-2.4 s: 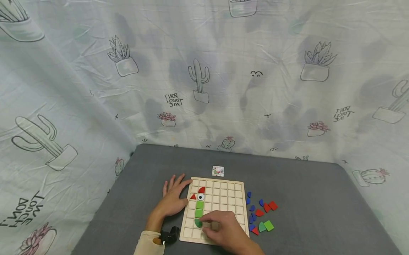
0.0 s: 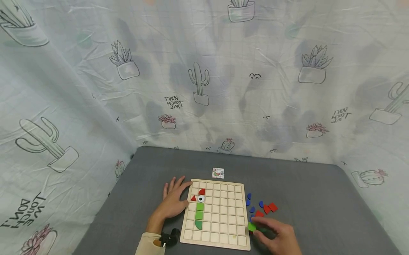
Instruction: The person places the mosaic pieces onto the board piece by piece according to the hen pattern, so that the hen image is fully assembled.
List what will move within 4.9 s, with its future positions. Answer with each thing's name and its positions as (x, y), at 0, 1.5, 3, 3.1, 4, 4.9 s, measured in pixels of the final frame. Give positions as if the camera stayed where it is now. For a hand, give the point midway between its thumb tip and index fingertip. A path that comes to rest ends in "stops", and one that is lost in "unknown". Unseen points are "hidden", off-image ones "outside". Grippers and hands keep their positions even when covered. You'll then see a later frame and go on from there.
light green square tile: (252, 227) (207, 225) stops
right hand: (251, 229) (203, 227) (257, 230) (263, 233) (270, 238) (262, 233)

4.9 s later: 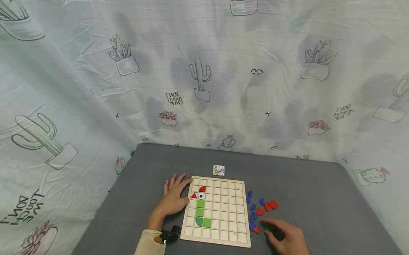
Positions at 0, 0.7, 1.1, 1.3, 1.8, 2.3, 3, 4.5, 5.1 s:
green quarter-circle tile: (268, 229) (270, 236) (269, 235) (268, 235) (265, 235) (250, 226) (221, 224) (215, 223) (215, 222)
right hand: (262, 231) (271, 241) (266, 236) (265, 237) (262, 239) (248, 228) (215, 227) (213, 223) (256, 216)

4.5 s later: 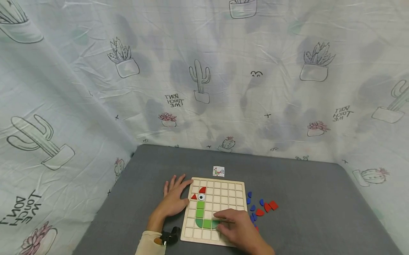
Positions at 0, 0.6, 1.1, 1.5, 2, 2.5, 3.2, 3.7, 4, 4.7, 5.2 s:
red square tile: (273, 205) (273, 205) (273, 205) (273, 205) (276, 204) (259, 206) (230, 211) (219, 214) (216, 214) stops
right hand: (213, 224) (256, 217) (280, 212) (274, 207) (277, 205) (259, 208) (231, 213) (219, 216) (215, 216) (226, 210) (258, 203)

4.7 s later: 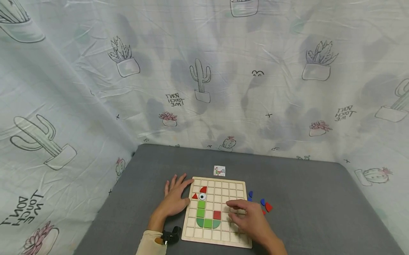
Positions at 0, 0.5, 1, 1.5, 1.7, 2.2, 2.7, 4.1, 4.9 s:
red quarter-circle tile: (268, 208) (268, 207) (268, 207) (269, 207) (262, 207) (235, 211) (214, 215) (210, 212) (210, 214)
right hand: (227, 211) (259, 204) (267, 208) (268, 208) (262, 208) (235, 212) (213, 217) (208, 214) (251, 209)

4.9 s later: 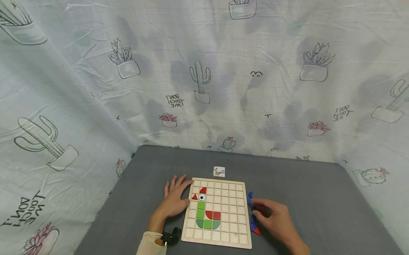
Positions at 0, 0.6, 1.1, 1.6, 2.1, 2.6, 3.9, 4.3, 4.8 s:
red quarter-circle tile: (260, 213) (259, 212) (259, 215) (235, 217) (225, 216) stops
right hand: (251, 209) (256, 213) (254, 216) (230, 218) (220, 219) (221, 218) (256, 233) stops

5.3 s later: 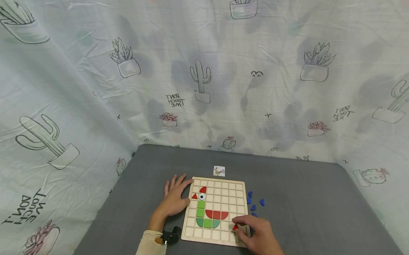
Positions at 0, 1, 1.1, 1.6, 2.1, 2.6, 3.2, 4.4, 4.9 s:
red triangle tile: (236, 227) (207, 233) stops
blue half-round tile: (262, 203) (262, 203) (262, 203) (262, 203) (261, 201) (261, 200) (261, 200) (223, 205) (225, 208)
right hand: (233, 229) (200, 239) (200, 240) (213, 230) (253, 205) (258, 201) (260, 199) (220, 209) (221, 211)

